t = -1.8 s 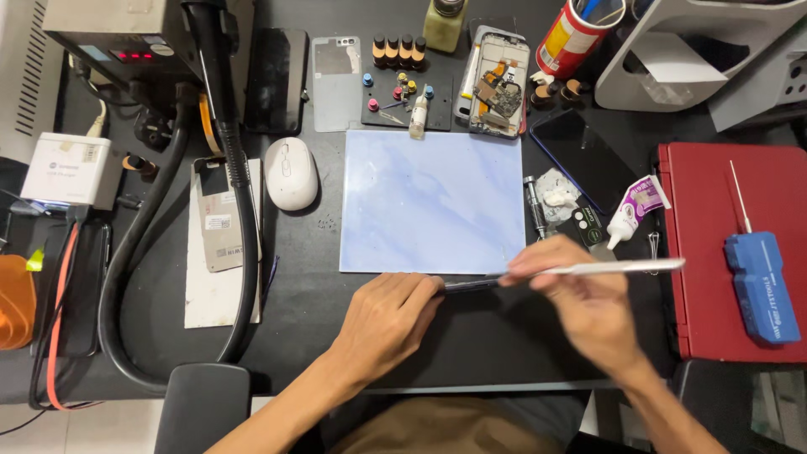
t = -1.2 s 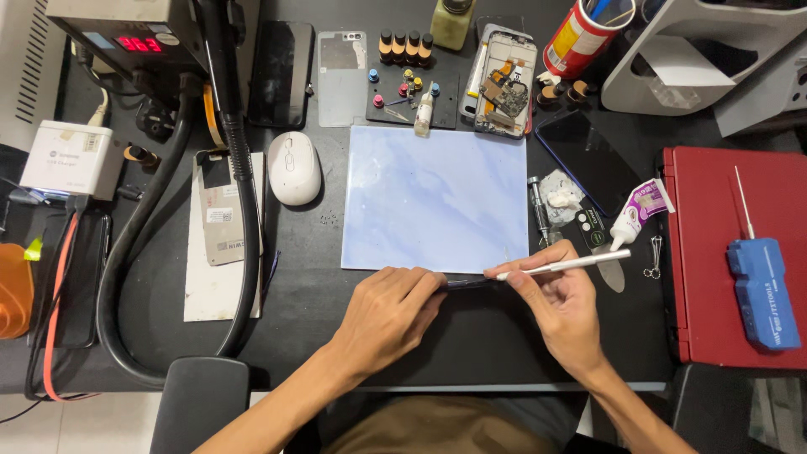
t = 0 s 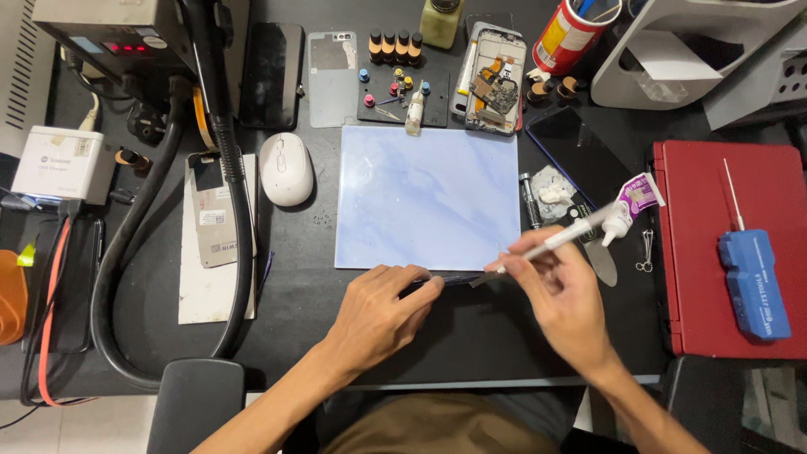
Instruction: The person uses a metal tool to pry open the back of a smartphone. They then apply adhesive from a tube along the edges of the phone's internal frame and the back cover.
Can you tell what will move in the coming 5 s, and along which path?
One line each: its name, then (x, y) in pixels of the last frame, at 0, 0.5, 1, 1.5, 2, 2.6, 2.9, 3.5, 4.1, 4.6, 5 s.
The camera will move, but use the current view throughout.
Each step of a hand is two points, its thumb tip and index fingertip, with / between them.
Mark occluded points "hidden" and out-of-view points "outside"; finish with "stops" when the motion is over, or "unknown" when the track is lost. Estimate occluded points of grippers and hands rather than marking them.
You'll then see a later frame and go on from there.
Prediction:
dark smartphone with exposed battery: (446, 280) (433, 238) (437, 238) (437, 237) (437, 236) (440, 236) (442, 235) stops
silver metal blade tool: (549, 245) (464, 223) (467, 224) (467, 224) (468, 228) (471, 225) (477, 222) (490, 210) (478, 219) stops
left hand: (425, 302)/(435, 286) (428, 247)/(434, 239) (432, 246)/(437, 238) (433, 245)/(436, 238) (430, 245)/(436, 237) (436, 240)/(434, 238) (435, 243)/(439, 236) (432, 240)/(446, 227) (438, 237)/(438, 232) stops
right hand: (514, 263)/(515, 257) (457, 229)/(457, 231) (460, 230)/(460, 232) (461, 229)/(460, 232) (458, 236)/(460, 232) (462, 232)/(463, 231) (471, 227)/(472, 226) (486, 212)/(486, 213) (468, 230)/(471, 224) stops

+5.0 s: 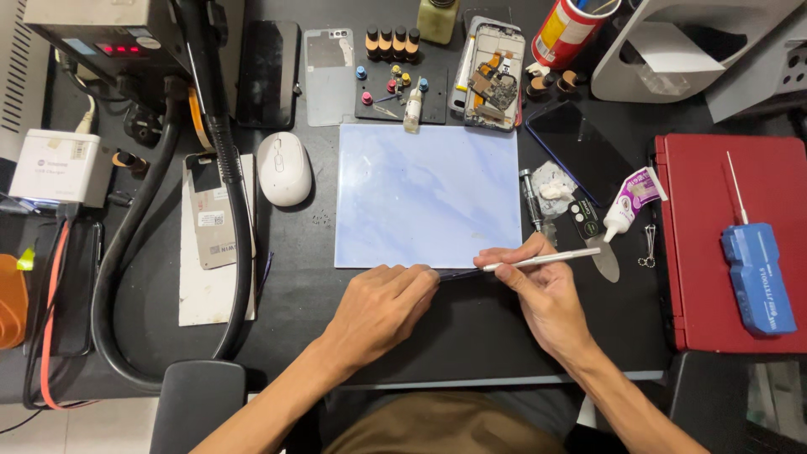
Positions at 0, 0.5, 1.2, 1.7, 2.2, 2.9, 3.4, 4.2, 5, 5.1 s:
silver metal blade tool: (530, 262) (524, 263) (538, 264) (519, 266) (563, 213) (545, 226) (545, 226) (574, 232) (486, 284) (483, 282)
right hand: (501, 268)/(507, 263) (498, 270)/(505, 266) (501, 272)/(510, 266) (489, 274)/(497, 268) (538, 248)/(546, 240) (471, 292)/(473, 273) (500, 261)/(506, 255) (562, 244)/(564, 229) (464, 293)/(470, 275) (461, 292)/(467, 273)

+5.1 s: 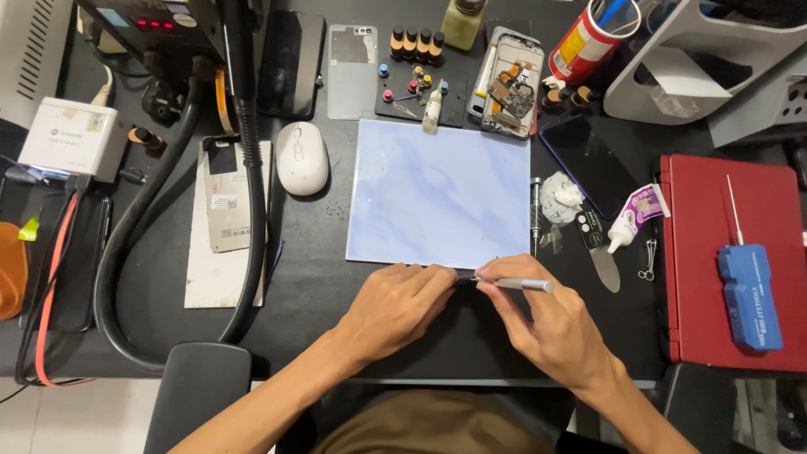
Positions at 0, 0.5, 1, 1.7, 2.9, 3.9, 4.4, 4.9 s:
dark smartphone with exposed battery: (458, 280) (456, 280) (454, 274) (434, 247) (404, 245) (408, 219) (459, 201) (469, 189)
silver metal blade tool: (512, 284) (515, 274) (608, 236) (548, 186) stops
white and purple adhesive tube: (637, 214) (637, 214) (637, 214) (637, 214) (637, 214) (605, 188) (624, 180) (535, 196)
left hand: (450, 292)/(441, 287) (450, 295)/(446, 281) (450, 290)/(449, 267) (416, 247)/(416, 240) (411, 266)/(447, 245) (418, 216)/(410, 183) (473, 213)/(452, 172) (470, 229)/(472, 162)
right hand: (482, 293)/(491, 275) (489, 284)/(495, 271) (591, 238)/(586, 230) (478, 312)/(512, 254) (471, 277)/(464, 255) (624, 160)/(619, 145) (664, 155)/(672, 164) (577, 192)/(575, 171)

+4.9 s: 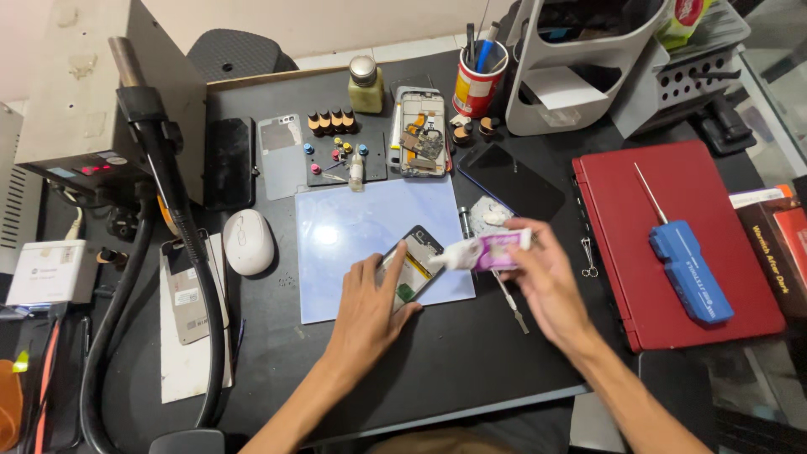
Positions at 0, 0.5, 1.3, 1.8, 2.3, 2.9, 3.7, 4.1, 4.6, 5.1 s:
dark smartphone with exposed battery: (407, 267) (392, 276) (383, 278) stops
white and purple adhesive tube: (485, 252) (431, 277) (433, 296) (424, 285) (421, 282) (423, 288) (426, 306) (425, 303) (424, 296) (422, 295)
left hand: (418, 308)/(401, 242) (406, 312)/(392, 269) (429, 345)/(422, 284) (407, 300)/(426, 300) (406, 300)/(424, 290) (419, 317)/(428, 299) (413, 325)/(429, 280) (407, 320)/(424, 279) (410, 309)/(404, 293) (405, 305)/(399, 291)
right hand: (514, 251)/(509, 226) (459, 277)/(452, 282) (431, 326)/(449, 310) (425, 345)/(423, 311) (425, 330)/(416, 305) (433, 312)/(440, 301) (439, 336)/(418, 318) (436, 332)/(423, 316) (432, 317)/(430, 307) (427, 314)/(424, 278)

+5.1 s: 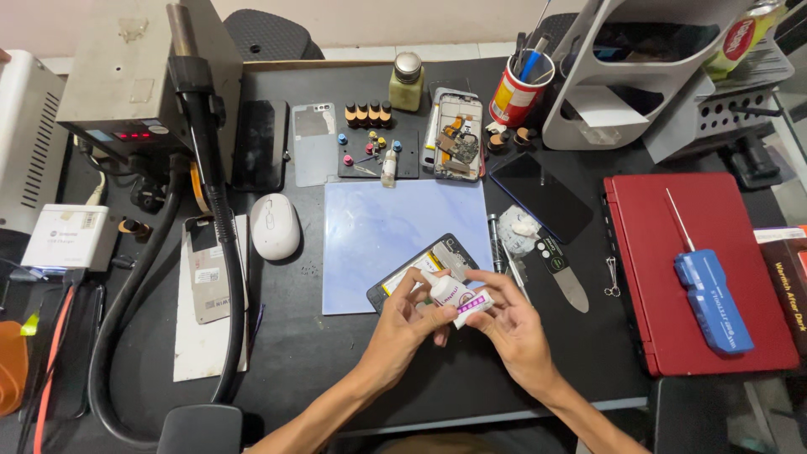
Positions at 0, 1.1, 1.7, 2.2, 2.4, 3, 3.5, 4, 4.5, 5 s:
dark smartphone with exposed battery: (420, 277) (420, 277) (420, 277) (420, 277) (420, 277) (420, 277) (439, 276) (440, 316) (427, 356) (431, 362)
white and purple adhesive tube: (459, 299) (470, 300) (474, 295) (469, 299) (466, 302) (498, 278) (516, 271) (527, 275) (481, 297) (475, 300)
left hand: (452, 307)/(443, 292) (455, 314)/(458, 291) (450, 305)/(459, 278) (436, 299)/(434, 302) (433, 287)/(427, 322) (408, 252)/(395, 254) (449, 303)/(425, 241) (446, 310)/(446, 278) (439, 344)/(452, 299) (443, 349)/(455, 305)
right hand: (471, 319)/(468, 281) (479, 306)/(467, 288) (475, 312)/(465, 282) (468, 318)/(462, 284) (467, 321)/(463, 286) (495, 295)/(488, 264) (520, 285)/(504, 261) (522, 292)/(517, 260) (480, 308)/(477, 276) (480, 312)/(470, 282)

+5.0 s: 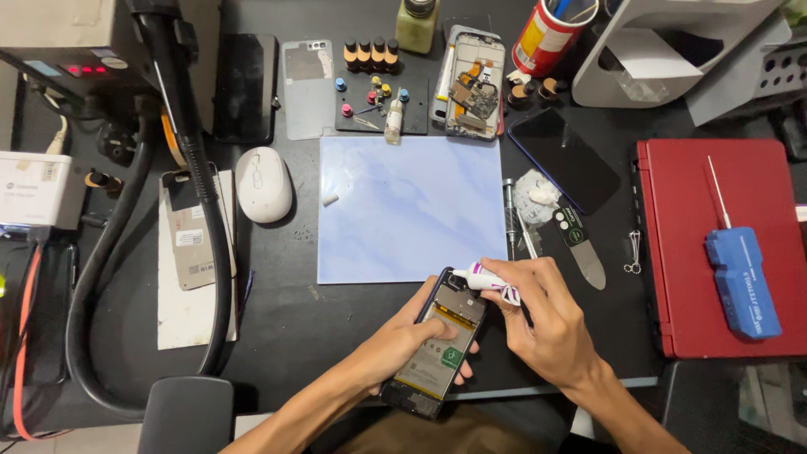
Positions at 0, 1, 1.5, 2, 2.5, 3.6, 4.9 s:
dark smartphone with exposed battery: (436, 343) (434, 343) (433, 344) (432, 343) (432, 342) (430, 341) (424, 330)
white and purple adhesive tube: (490, 281) (491, 280) (491, 281) (493, 282) (495, 281) (501, 283) (509, 281)
left hand: (451, 331)/(464, 282) (449, 330)/(463, 279) (448, 331)/(460, 278) (446, 330)/(458, 279) (446, 330)/(458, 275) (443, 326)/(455, 271) (433, 315)/(451, 275)
right hand: (494, 294)/(487, 261) (496, 291)/(486, 258) (499, 291)/(488, 260) (499, 293)/(489, 260) (501, 292)/(491, 262) (508, 294)/(496, 262) (515, 292)/(507, 261)

